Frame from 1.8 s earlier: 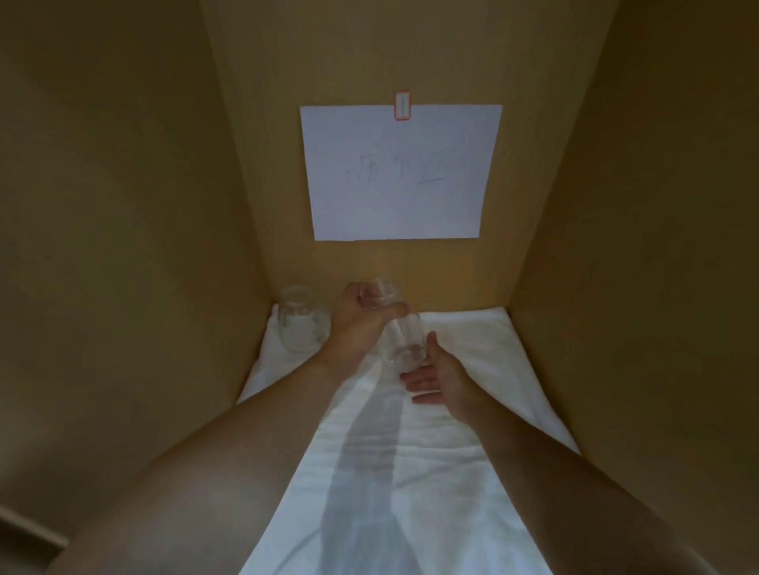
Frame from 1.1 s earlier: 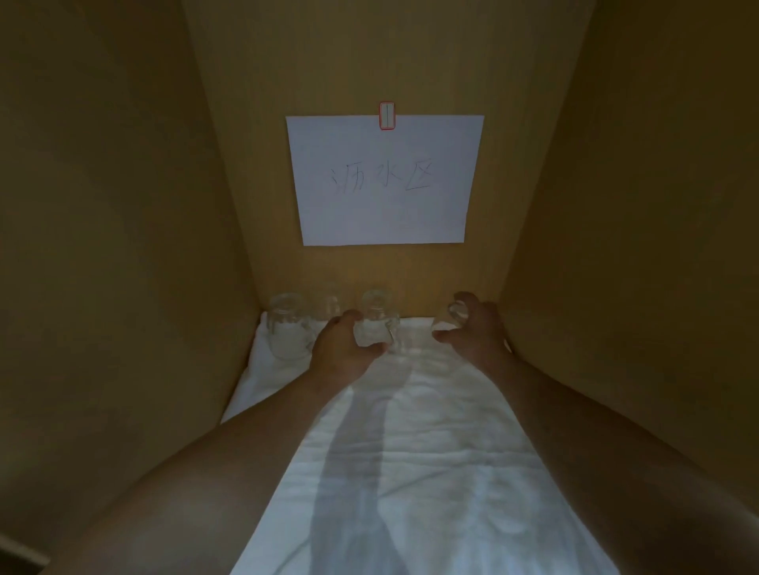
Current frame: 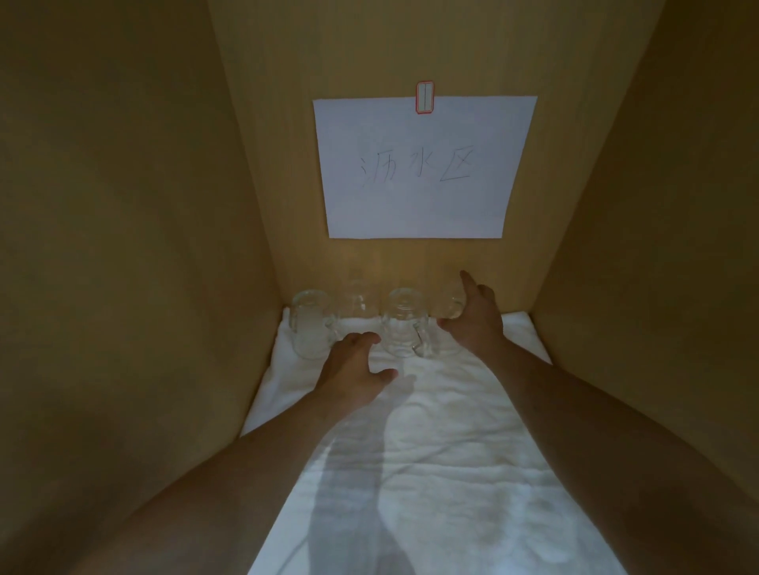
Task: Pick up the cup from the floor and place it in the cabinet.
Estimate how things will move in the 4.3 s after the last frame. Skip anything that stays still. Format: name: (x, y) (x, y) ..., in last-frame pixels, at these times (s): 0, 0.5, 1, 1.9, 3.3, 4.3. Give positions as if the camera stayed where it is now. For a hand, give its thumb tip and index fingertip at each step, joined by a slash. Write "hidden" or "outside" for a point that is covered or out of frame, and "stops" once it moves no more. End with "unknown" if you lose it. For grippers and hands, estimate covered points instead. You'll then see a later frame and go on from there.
left hand: (395, 367)/(378, 335) (406, 375)/(389, 340) (419, 418)/(392, 369) outside outside outside/(48, 551)
right hand: (434, 318)/(464, 272) (442, 366)/(479, 333) (449, 413)/(482, 361) outside/(328, 571) outside outside/(150, 548)

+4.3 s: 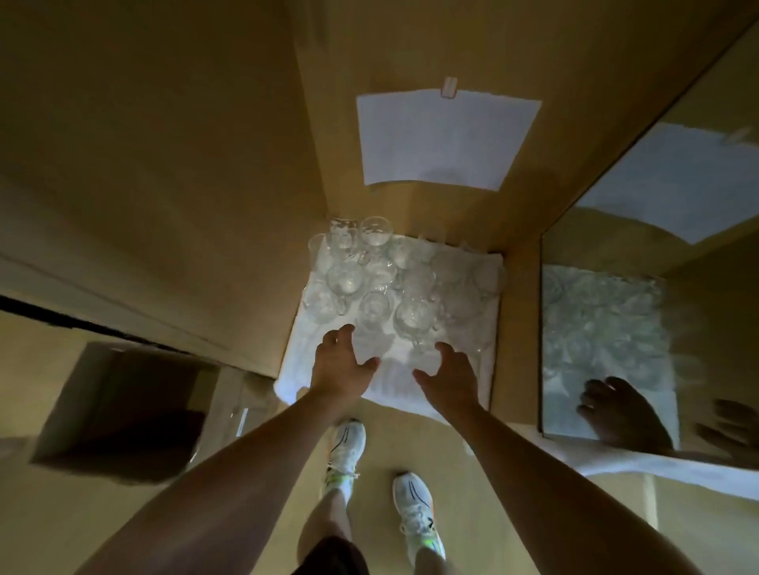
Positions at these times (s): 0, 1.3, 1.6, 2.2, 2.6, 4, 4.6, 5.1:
tall clear glass: (374, 309) (374, 307) (371, 318) (364, 276) (347, 223) hidden hidden hidden
dimpled glass mug: (415, 319) (414, 321) (413, 333) (429, 295) (432, 241) (420, 488) hidden hidden
left hand: (378, 356)/(349, 325) (387, 325)/(362, 304) (383, 337)/(361, 309) (388, 298)/(359, 264) (385, 243)/(331, 207) unknown
right hand: (412, 369)/(437, 341) (403, 344)/(410, 353) (404, 355)/(415, 369) (420, 309)/(429, 332) (424, 268)/(436, 276) unknown

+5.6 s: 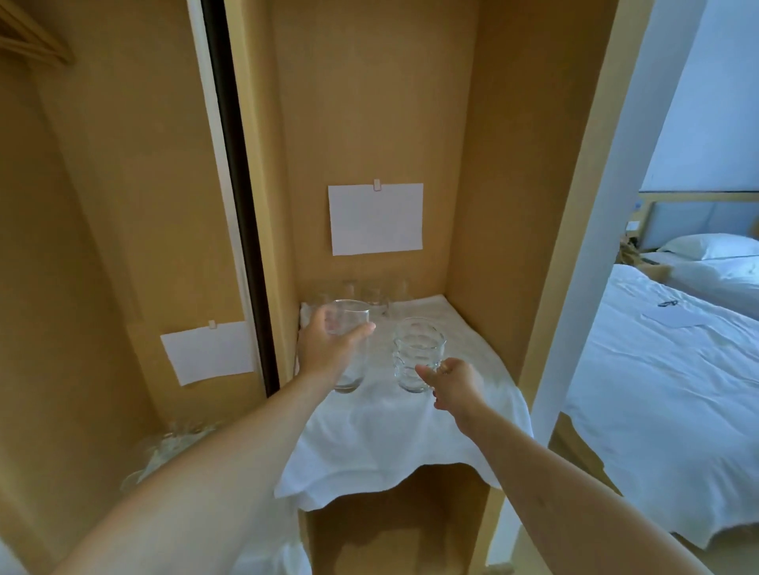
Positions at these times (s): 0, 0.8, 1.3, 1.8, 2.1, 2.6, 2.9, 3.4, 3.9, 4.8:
tall clear glass: (347, 346) (363, 331) (385, 328) (383, 328) (382, 330) (368, 329) (370, 327) (385, 321) (384, 323) (384, 316)
dimpled glass mug: (419, 357) (418, 331) (422, 329) (426, 329) (418, 327) (407, 330) (414, 325) (419, 325) (431, 305) (427, 295)
left hand: (373, 322)/(343, 311) (381, 309)/(355, 306) (402, 315)/(376, 310) (396, 317)/(374, 313) (394, 314)/(372, 312) (376, 313)/(352, 310) (381, 315)/(358, 309) (397, 312)/(375, 305) (396, 315)/(376, 304) (398, 308)/(376, 300)
right hand: (418, 365)/(435, 381) (417, 333)/(429, 344) (422, 328)/(436, 336) (430, 313)/(442, 322) (431, 308)/(437, 324) (427, 328)/(424, 331) (432, 322)/(427, 335) (404, 320)/(422, 303) (420, 303)/(433, 286) (420, 295)/(440, 281)

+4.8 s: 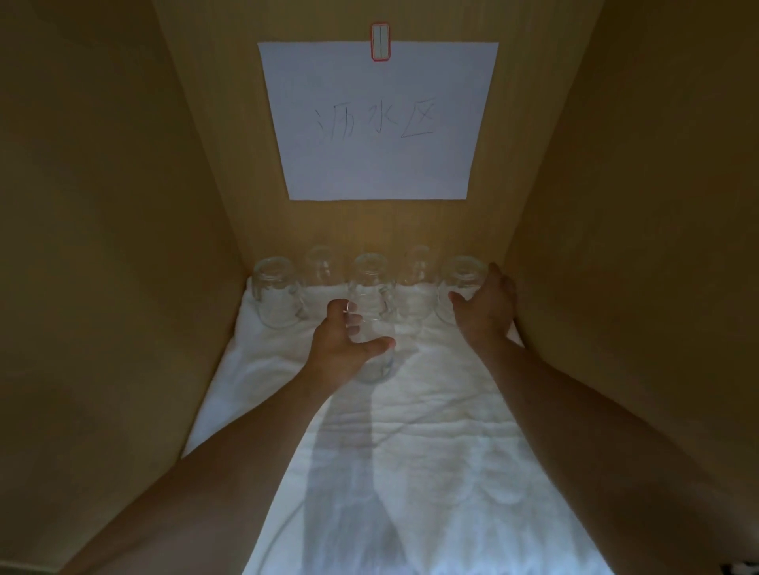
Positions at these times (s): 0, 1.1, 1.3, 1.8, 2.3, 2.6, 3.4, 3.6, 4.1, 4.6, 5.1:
tall clear glass: (372, 344) (347, 332) (308, 314) (266, 307) (265, 315) (263, 322) (263, 322) (263, 322) (263, 322) (263, 322) hidden
left hand: (397, 341)/(360, 310) (308, 390)/(276, 361) (298, 431)/(276, 392) (292, 446)/(276, 395) (290, 446)/(276, 395) (301, 425)/(286, 382) (341, 503)/(327, 422) outside/(336, 500) outside outside outside
right hand: (451, 293)/(494, 267) (333, 324)/(362, 310) (281, 342)/(310, 289) (247, 336)/(253, 278) (257, 339)/(274, 270) (317, 361)/(335, 306) (392, 504)/(417, 418) outside/(428, 486) outside outside outside

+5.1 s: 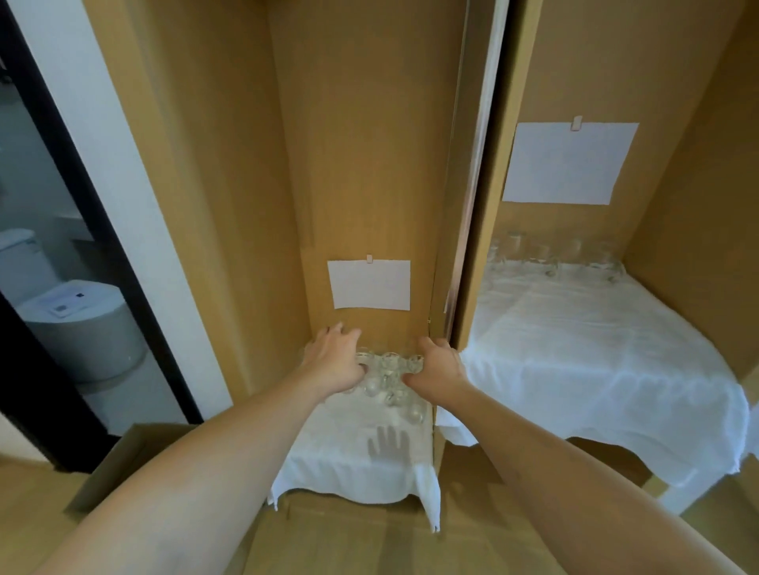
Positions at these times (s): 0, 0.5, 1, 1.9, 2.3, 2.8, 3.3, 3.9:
patterned glass mug: hidden hidden hidden (323, 371) (323, 371) (323, 371) (322, 371) (327, 386)
left hand: (366, 364)/(357, 328) (331, 388)/(320, 361) (327, 375)/(313, 356) (308, 374)/(290, 367) (307, 379)/(290, 375) (312, 390)/(290, 382) stops
right hand: (405, 376)/(415, 344) (358, 391)/(374, 358) (353, 382)/(364, 358) (332, 387)/(342, 375) (323, 390)/(335, 383) (315, 393)/(325, 394) (315, 394)/(318, 393) (327, 404)/(334, 407)

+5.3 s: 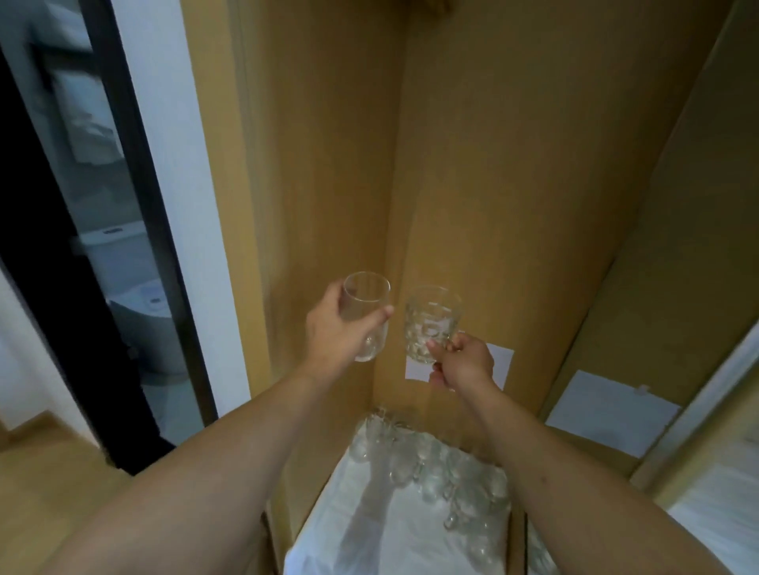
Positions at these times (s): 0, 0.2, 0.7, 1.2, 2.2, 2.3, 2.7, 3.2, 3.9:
tall clear glass: (365, 315) (360, 285) (316, 285) (410, 352) outside outside outside outside outside
patterned glass mug: (432, 325) (442, 301) (458, 289) (596, 348) outside outside outside outside outside
left hand: (394, 308)/(358, 286) (389, 273)/(355, 247) (353, 242)/(329, 227) (486, 283)/(441, 259) unknown
right hand: (429, 343)/(454, 353) (440, 319)/(463, 332) (447, 318)/(482, 343) (592, 407)/(659, 469) unknown

